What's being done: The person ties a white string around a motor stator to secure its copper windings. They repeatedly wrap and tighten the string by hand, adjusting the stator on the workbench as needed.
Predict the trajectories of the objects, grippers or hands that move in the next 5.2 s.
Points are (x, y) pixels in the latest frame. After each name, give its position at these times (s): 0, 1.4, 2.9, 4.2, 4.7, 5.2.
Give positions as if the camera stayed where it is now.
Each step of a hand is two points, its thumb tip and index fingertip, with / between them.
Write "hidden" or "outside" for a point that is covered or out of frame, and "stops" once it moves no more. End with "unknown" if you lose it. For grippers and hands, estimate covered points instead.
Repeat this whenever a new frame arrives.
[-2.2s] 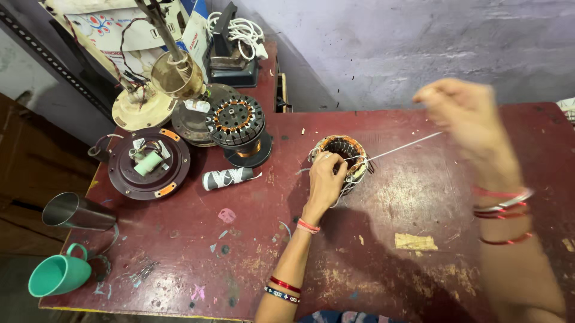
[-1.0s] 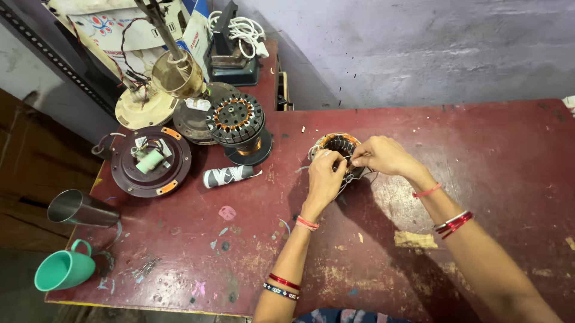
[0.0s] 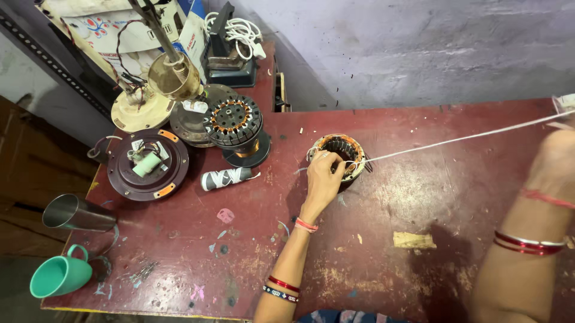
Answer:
white string: (454, 140) (368, 174) (366, 176) (359, 157) (370, 164) (372, 164)
left hand: (343, 163)/(339, 164) (347, 164)/(343, 164) (353, 175)/(350, 163) (357, 180)/(348, 168) (356, 173)/(348, 165) (354, 169)/(350, 165)
right hand: (544, 75)/(542, 77) (360, 185)/(360, 183) (370, 180)/(370, 178) (357, 141)/(359, 141) (371, 146)/(375, 144) (374, 157)/(376, 154)

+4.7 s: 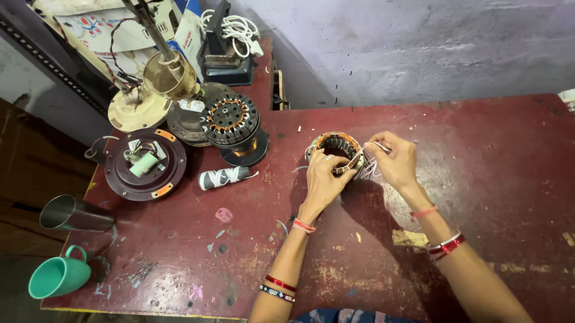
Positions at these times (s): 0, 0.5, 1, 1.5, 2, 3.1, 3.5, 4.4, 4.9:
white string: (367, 162) (369, 163) (370, 165) (369, 166) (369, 167) (369, 179) (391, 187) (388, 166) (381, 169)
left hand: (353, 172)/(346, 164) (352, 167)/(347, 163) (349, 163)/(345, 163) (345, 158)/(342, 160) (347, 160)/(345, 162) (347, 169)/(343, 168) stops
right hand: (369, 144)/(372, 142) (371, 156)/(374, 153) (373, 158)/(376, 156) (368, 151)/(365, 147) (363, 148)/(362, 157) (375, 164)/(375, 165) (425, 168)/(425, 170) (385, 191)/(374, 173) (377, 203)/(380, 190)

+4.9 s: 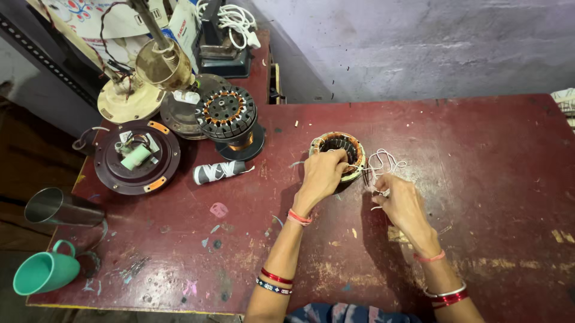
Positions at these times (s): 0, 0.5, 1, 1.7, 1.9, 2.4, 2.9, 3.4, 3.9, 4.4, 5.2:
right hand: (374, 199)/(378, 186) (378, 188)/(373, 182) (368, 188)/(369, 183) (367, 188)/(369, 184) (367, 189)/(369, 184) (370, 186)/(371, 182) (381, 184)/(381, 179) (381, 189)/(374, 176) (375, 191)/(373, 187) (374, 192)/(374, 188) (334, 213)/(333, 208)

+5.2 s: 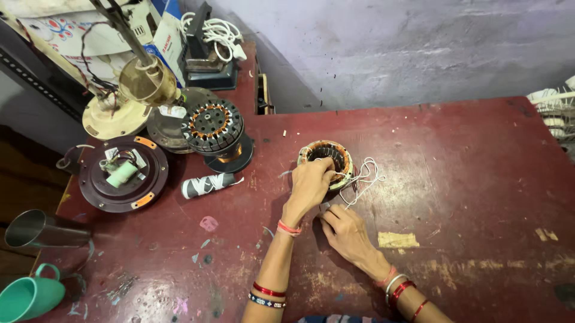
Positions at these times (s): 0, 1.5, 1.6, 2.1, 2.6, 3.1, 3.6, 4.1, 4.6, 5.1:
white string: (361, 179) (361, 179) (361, 179) (361, 179) (362, 180) (364, 178) (362, 175) (346, 190) (342, 191) (339, 178)
right hand: (325, 222)/(323, 217) (347, 205)/(349, 200) (347, 204)/(349, 200) (345, 205)/(347, 199) (347, 205)/(348, 200) (347, 197)/(348, 196) (337, 191)/(340, 189) (341, 184)/(339, 176) (343, 182)/(334, 174) (340, 165)/(340, 158)

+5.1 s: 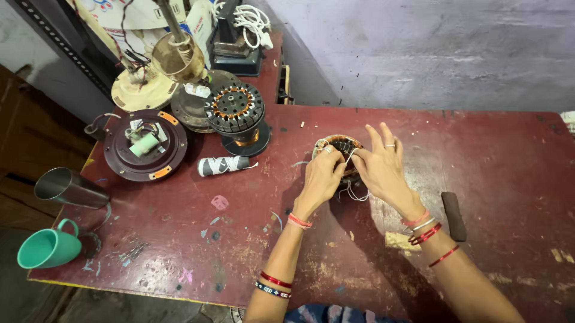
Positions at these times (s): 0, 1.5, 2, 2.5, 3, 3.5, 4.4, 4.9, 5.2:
white string: (353, 171) (397, 155) (370, 172) (366, 181) (375, 183) (386, 167) (366, 181) (361, 180) (357, 180)
right hand: (356, 159)/(357, 152) (477, 89)/(474, 96) (386, 167)/(386, 152) (361, 192)/(369, 188) (381, 195)/(387, 171) (413, 172)/(432, 143) (361, 181)/(372, 171) (361, 176)/(367, 171) (358, 176)/(361, 173)

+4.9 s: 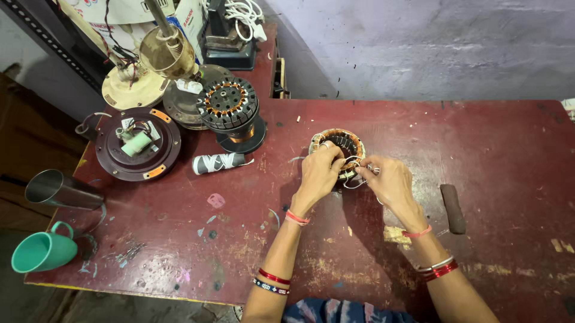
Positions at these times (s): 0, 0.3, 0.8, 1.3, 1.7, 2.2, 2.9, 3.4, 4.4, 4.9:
white string: (357, 173) (353, 173) (365, 166) (439, 171) (359, 165) (354, 166) (357, 170) (370, 184) (362, 198) (374, 168)
left hand: (342, 160)/(340, 159) (341, 160)/(339, 159) (343, 160)/(340, 159) (345, 161)/(342, 160) (344, 161)/(340, 160) (344, 162)/(340, 160) (345, 162)/(341, 160) (344, 162)/(340, 160) (351, 174)/(350, 156) (353, 177)/(351, 155)
right hand: (357, 169)/(362, 164) (354, 169)/(357, 166) (380, 141)/(379, 141) (504, 116)/(527, 108) (358, 168)/(361, 153) (355, 165)/(355, 160) (354, 173)/(359, 167) (373, 183)/(371, 176) (370, 216)/(371, 219) (392, 136)/(387, 141)

